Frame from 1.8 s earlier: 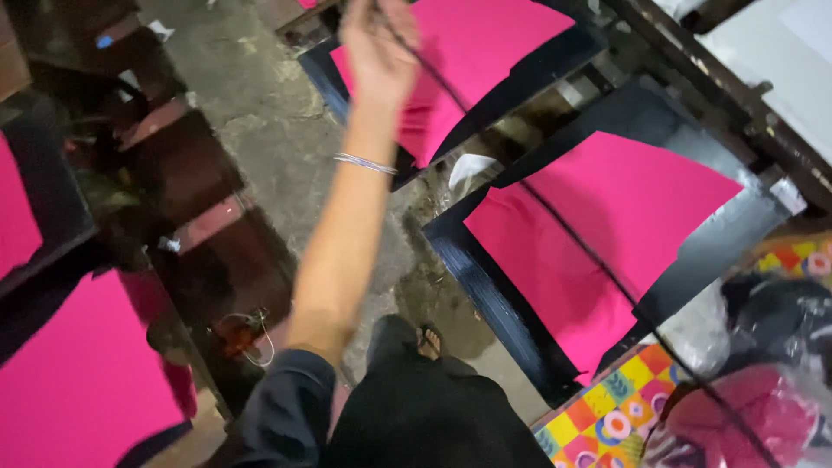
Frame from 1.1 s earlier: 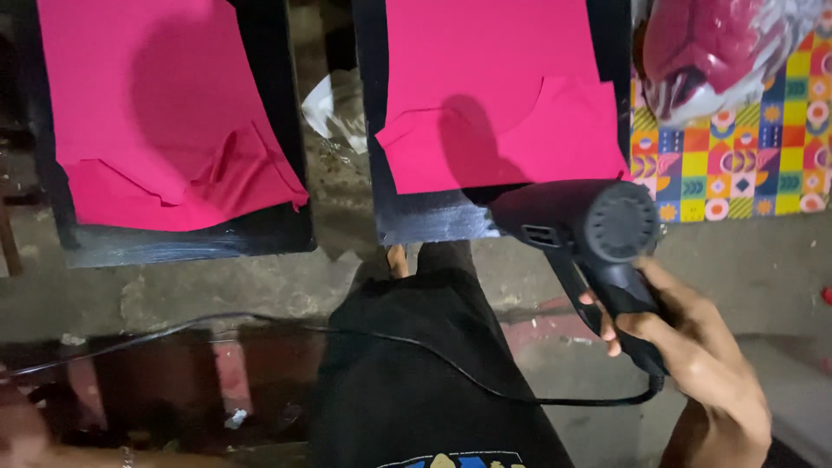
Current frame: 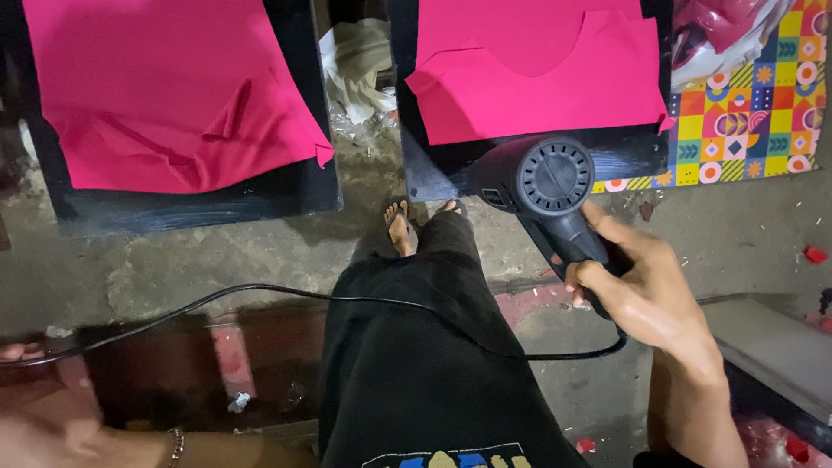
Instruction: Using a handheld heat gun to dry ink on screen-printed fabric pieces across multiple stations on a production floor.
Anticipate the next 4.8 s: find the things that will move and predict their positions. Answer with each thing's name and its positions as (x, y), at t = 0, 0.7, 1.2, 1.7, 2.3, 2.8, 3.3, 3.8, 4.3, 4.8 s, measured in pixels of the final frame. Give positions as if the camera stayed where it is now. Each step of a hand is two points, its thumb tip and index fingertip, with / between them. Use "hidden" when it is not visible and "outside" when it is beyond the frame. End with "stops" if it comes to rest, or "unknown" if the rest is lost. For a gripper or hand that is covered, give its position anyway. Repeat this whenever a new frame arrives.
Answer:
black heat gun: (546, 202) (533, 198) (517, 205) (562, 197) (586, 207) (595, 198) (600, 195) (628, 194) (635, 194) (648, 194)
left hand: (40, 363)/(28, 348) outside/(2, 367) outside/(9, 354) outside/(9, 348) outside/(15, 330) outside/(15, 327) outside/(12, 333) outside/(13, 324) outside/(19, 315) outside/(17, 312)
right hand: (576, 270)/(556, 227) (568, 266)/(553, 205) (558, 270)/(549, 207) (589, 265)/(584, 203) (608, 273)/(612, 212) (615, 271)/(610, 208) (619, 269)/(625, 207) (638, 262)/(645, 198) (643, 263)/(649, 204) (651, 260)/(657, 196)

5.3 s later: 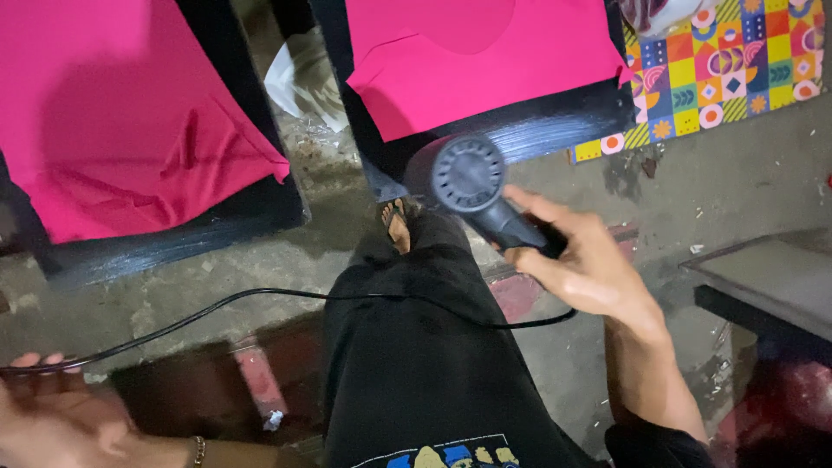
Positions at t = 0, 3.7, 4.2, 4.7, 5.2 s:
black heat gun: (473, 192) (624, 145) (638, 141) (564, 141) (598, 139)
right hand: (513, 257)/(505, 194) (629, 220)/(646, 152) (636, 210)/(659, 152) (583, 220)/(590, 151) (608, 246)/(626, 153)

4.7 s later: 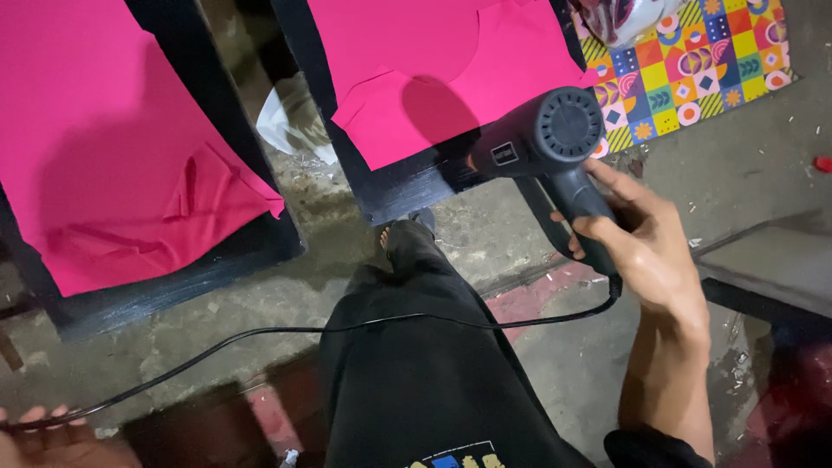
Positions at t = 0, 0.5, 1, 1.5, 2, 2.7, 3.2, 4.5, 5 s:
black heat gun: (554, 153) (586, 148) (577, 148) (594, 140) (603, 136) (636, 134) (580, 157) (506, 188) (639, 140)
black power cord: (325, 329) (330, 326) (331, 327) (331, 321) (332, 317) (337, 313) (334, 326) (330, 329) (335, 338)
left hand: (11, 442)/outside (3, 433)/(2, 418) (3, 433)/outside (2, 430)/outside (0, 424)/(24, 405) (9, 429)/(19, 408) (18, 426)/(24, 405) (33, 438)/(44, 424) unknown
right hand: (581, 224)/(579, 159) (608, 247)/(614, 158) (605, 244)/(608, 158) (610, 242)/(620, 155) (618, 236)/(626, 151) (645, 230)/(655, 148) (614, 250)/(614, 167) (563, 272)/(539, 192) (661, 237)/(666, 154)

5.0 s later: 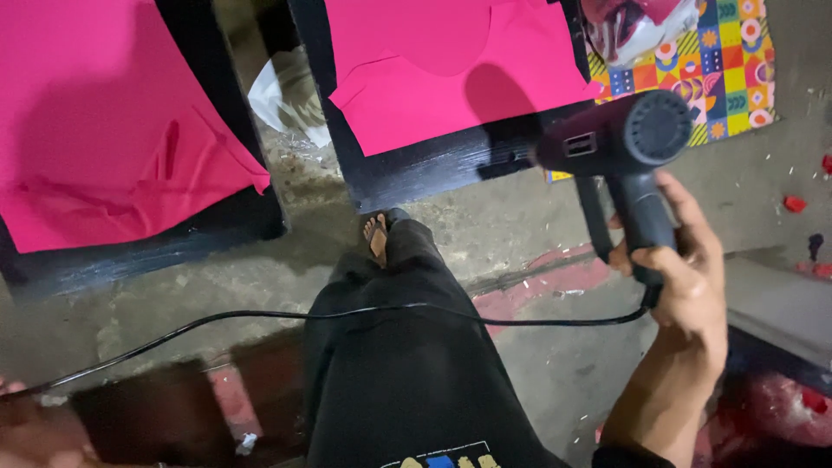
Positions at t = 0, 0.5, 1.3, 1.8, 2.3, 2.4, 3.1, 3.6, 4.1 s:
black heat gun: (629, 159) (449, 200) (133, 291) (28, 307) outside outside (25, 294) (110, 300) (23, 304)
black power cord: (307, 325) (312, 334) outside outside outside outside outside outside outside
right hand: (639, 255)/(653, 176) (514, 281)/(487, 198) (210, 377)/(158, 282) (99, 406)/(59, 298) (74, 404)/(23, 302) (69, 400)/(13, 303) (100, 397)/(49, 300) (163, 427)/(133, 311) (103, 401)/(44, 301)

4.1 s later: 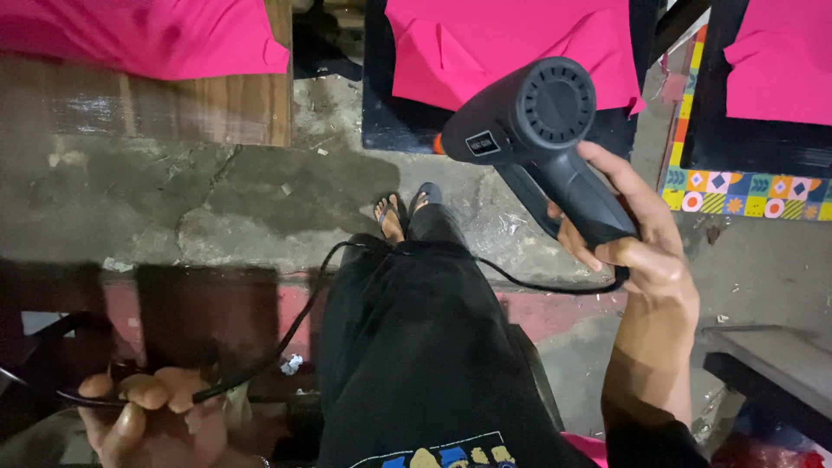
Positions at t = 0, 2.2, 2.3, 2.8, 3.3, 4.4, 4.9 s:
black heat gun: (536, 143) (704, 172) (705, 172) (495, 133) (593, 150) (133, 140) outside
black power cord: (276, 354) (298, 363) (298, 363) (358, 310) (403, 269) hidden (24, 333)
left hand: (131, 414)/(97, 386) (142, 411)/(137, 373) (134, 416)/(144, 370) unknown
right hand: (600, 259)/(580, 146) (732, 289)/(734, 188) (731, 288)/(734, 189) (565, 233)/(532, 135) (649, 265)/(630, 157) (138, 298)/(211, 170) (50, 226)/(16, 106)

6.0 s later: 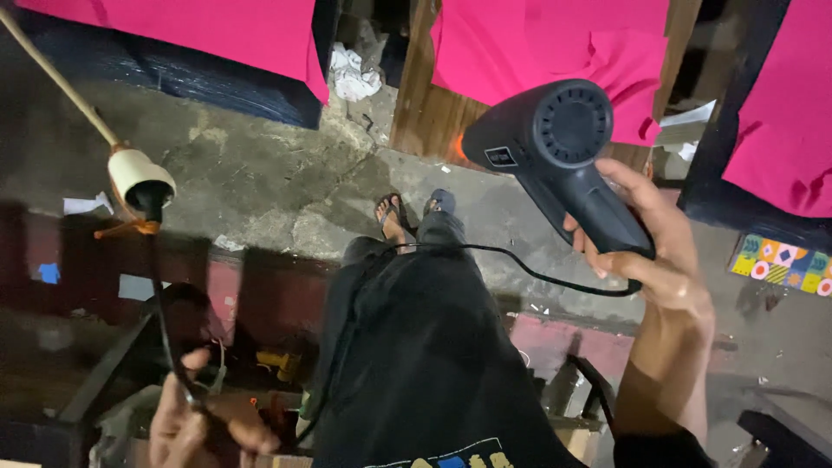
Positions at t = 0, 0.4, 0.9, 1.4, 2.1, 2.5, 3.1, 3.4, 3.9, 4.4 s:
black heat gun: (554, 156) (650, 199) (676, 204) (558, 154) (725, 220) (666, 181) (626, 177) (728, 217) (590, 168) (360, 99)
black power cord: (364, 279) (421, 235) (422, 236) (392, 244) (431, 232) (422, 238) (415, 236) (429, 229) (417, 243) (289, 228)
white extension socket with cable: (139, 179) (142, 174) (161, 162) (147, 226) (174, 214) (150, 248) (153, 244) (142, 240) (143, 290) (111, 265)
left hand: (197, 411)/(202, 348) (175, 353)/(225, 324) (221, 329)/(231, 307) (225, 351)/(223, 328) (213, 312)/(223, 295) (103, 308)/(196, 272) (135, 298)/(189, 278) (172, 291)/(197, 286) (162, 327)/(163, 307) (133, 321)/(140, 276)
right hand: (603, 265)/(599, 162) (676, 313)/(689, 216) (693, 316)/(712, 225) (605, 257)/(605, 163) (728, 332)/(760, 249) (684, 289)/(701, 199) (658, 279)/(666, 199) (735, 326)/(764, 247) (636, 268)/(634, 178) (435, 211)/(404, 103)

